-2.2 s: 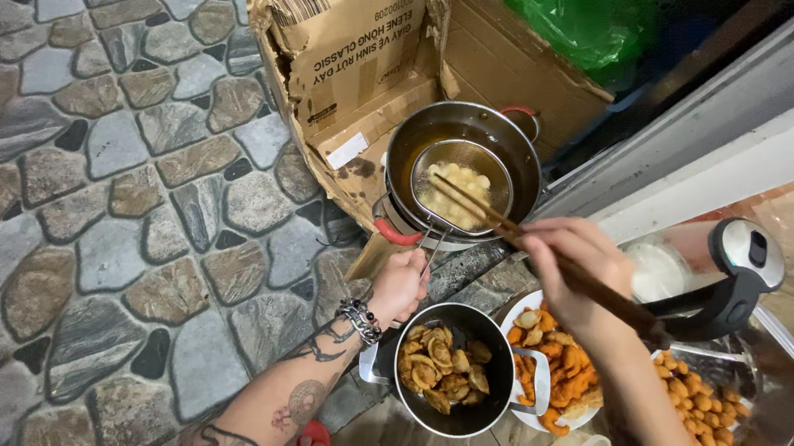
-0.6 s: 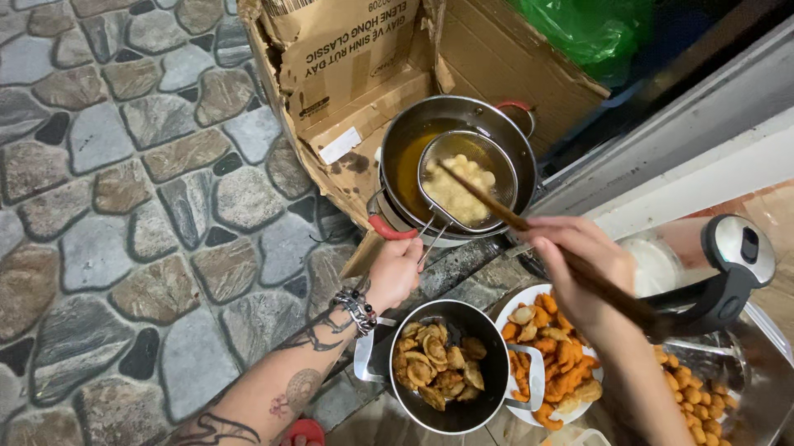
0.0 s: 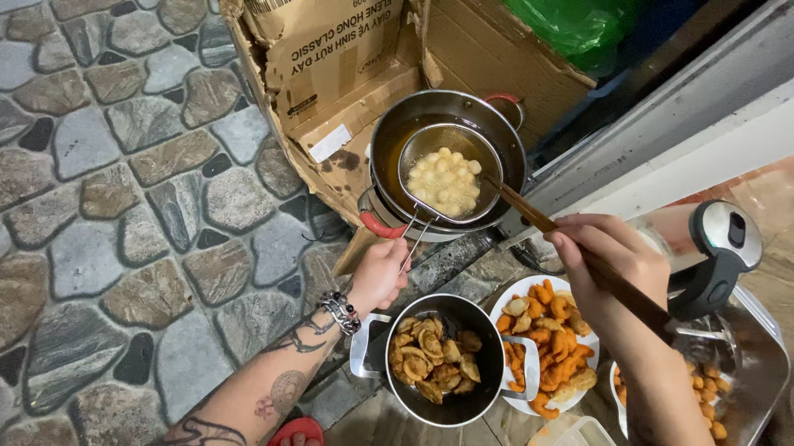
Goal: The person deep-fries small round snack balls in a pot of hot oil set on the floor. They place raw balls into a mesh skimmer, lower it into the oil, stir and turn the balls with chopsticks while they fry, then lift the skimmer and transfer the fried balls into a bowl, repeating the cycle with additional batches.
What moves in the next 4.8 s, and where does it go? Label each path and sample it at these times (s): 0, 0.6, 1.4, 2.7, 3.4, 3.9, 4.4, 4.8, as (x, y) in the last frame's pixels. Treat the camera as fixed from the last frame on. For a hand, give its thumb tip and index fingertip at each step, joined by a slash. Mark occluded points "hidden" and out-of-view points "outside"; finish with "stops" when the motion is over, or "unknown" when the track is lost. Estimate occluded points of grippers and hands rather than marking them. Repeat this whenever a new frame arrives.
metal mesh skimmer: (450, 175) (452, 168) (451, 170) (453, 153) (465, 174) (448, 166) stops
pair of long wooden chopsticks: (577, 254) (595, 252) (600, 210) (597, 252) (575, 157) (624, 260) (607, 180) (584, 215)
batch of small round snack balls: (444, 182) (445, 177) (446, 177) (447, 161) (454, 176) (440, 170) stops
left hand: (403, 240)/(405, 267) (413, 220)/(415, 248) (414, 219)/(417, 247) (419, 220)/(427, 247) (424, 239)/(428, 269) (420, 234)/(426, 261) (423, 233)/(430, 264) (426, 240)/(431, 270)
right hand: (557, 234)/(560, 228) (574, 229)/(571, 224) (582, 180)/(575, 186) (584, 225)/(577, 224) (547, 138)/(543, 161) (631, 228)/(603, 241) (573, 149)/(561, 179) (573, 180)/(555, 200)

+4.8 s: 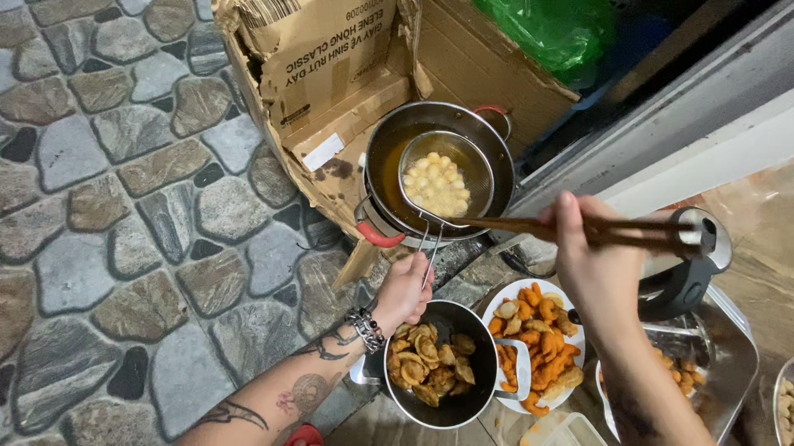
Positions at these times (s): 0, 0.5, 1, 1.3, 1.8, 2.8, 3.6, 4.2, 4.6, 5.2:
pair of long wooden chopsticks: (573, 229) (598, 238) (587, 239) (602, 257) (579, 231) (556, 259) (558, 242) (567, 294) (583, 293) (555, 255)
right hand: (563, 197)/(547, 215) (586, 201)/(568, 221) (599, 213)/(572, 230) (642, 236)/(611, 248) (563, 204)/(550, 222) (545, 229)/(536, 245) (532, 213)/(530, 228) (564, 272)/(546, 274) (596, 272)/(565, 277) (549, 225)/(532, 235)

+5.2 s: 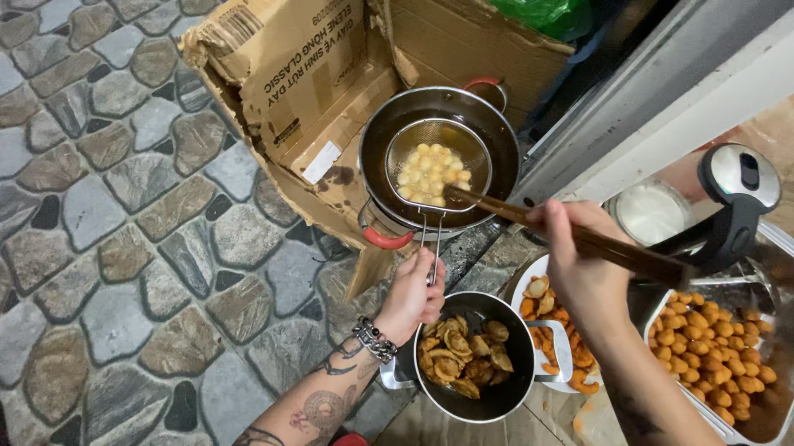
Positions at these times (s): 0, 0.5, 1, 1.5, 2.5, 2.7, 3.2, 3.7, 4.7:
pair of long wooden chopsticks: (566, 232) (590, 231) (547, 237) (588, 206) (591, 222) (607, 223) (584, 222) (575, 243) (586, 251)
right hand: (553, 200)/(538, 214) (564, 197)/(554, 214) (518, 211)/(515, 219) (575, 174)/(553, 193) (561, 185)/(552, 200) (572, 186)/(561, 203) (549, 196)/(543, 211) (543, 219)/(538, 225) (571, 225)/(559, 232)

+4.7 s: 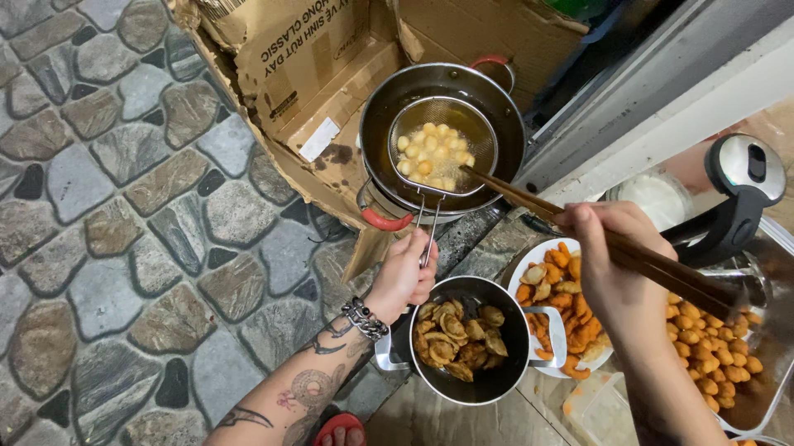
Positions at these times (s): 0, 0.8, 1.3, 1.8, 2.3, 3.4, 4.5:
pair of long wooden chopsticks: (595, 235) (558, 217) (605, 187) (598, 193) (603, 223) (564, 220) (578, 219)
right hand: (581, 208)/(567, 215) (520, 191)/(526, 192) (555, 162)/(559, 159) (585, 171)/(569, 176) (604, 203)/(583, 204) (551, 203)/(545, 200) (565, 196)/(551, 196)

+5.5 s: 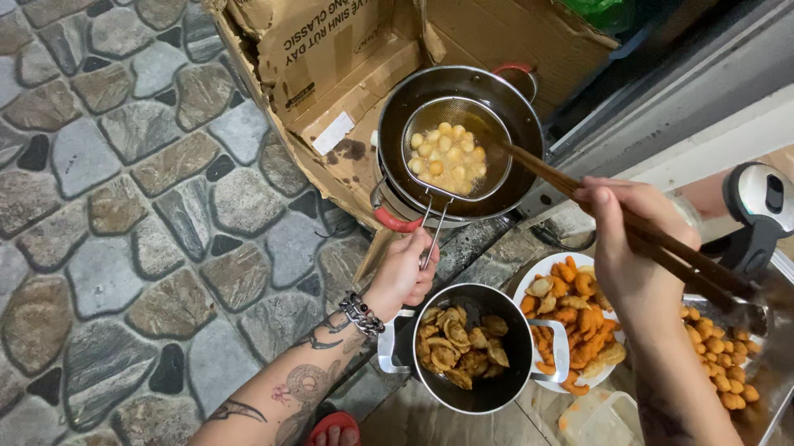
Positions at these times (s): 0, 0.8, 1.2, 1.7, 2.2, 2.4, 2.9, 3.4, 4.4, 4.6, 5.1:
pair of long wooden chopsticks: (620, 222) (625, 216) (625, 223) (633, 214) (592, 215) (619, 219) (598, 212) (615, 209) (563, 201) (552, 208) (579, 209)
right hand: (596, 188)/(584, 186) (636, 195)/(616, 198) (642, 205)/(621, 209) (642, 197)/(619, 200) (592, 196)/(574, 198) (603, 186)/(587, 191) (614, 195)/(594, 195) (613, 188)/(592, 192) (555, 187)/(545, 187) (541, 193)/(537, 191) (564, 188)/(555, 188)

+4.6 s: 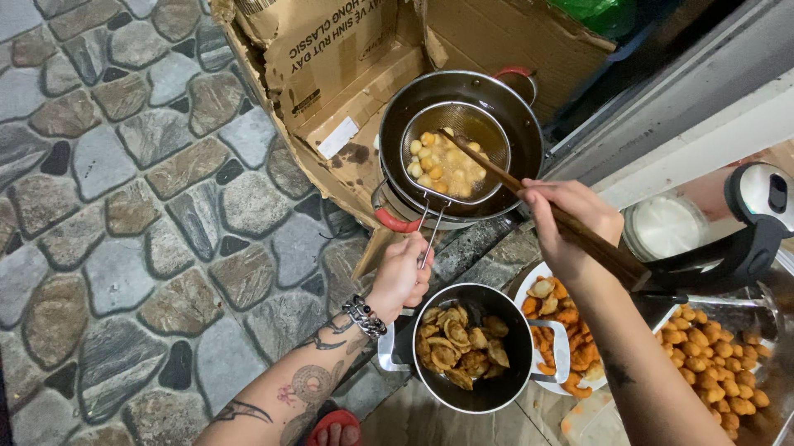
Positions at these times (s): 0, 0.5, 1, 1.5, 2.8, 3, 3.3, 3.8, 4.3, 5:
metal mesh skimmer: (455, 154) (453, 153) (455, 154) (457, 157) (466, 152) (466, 152) (468, 154) (465, 155) (473, 159) (478, 163)
pair of long wooden chopsticks: (543, 206) (569, 207) (583, 210) (589, 212) (602, 235) (601, 243) (557, 242) (584, 216) (586, 224) (565, 234)
batch of small round snack balls: (445, 164) (446, 162) (446, 165) (447, 165) (472, 163) stops
right hand: (533, 191)/(529, 189) (555, 186)/(547, 186) (570, 183)/(562, 186) (587, 181)/(572, 187) (576, 208)/(565, 213) (564, 206)/(559, 211) (535, 217)/(533, 218) (560, 184)/(552, 187) (568, 189)/(554, 195) (549, 209)/(539, 220)

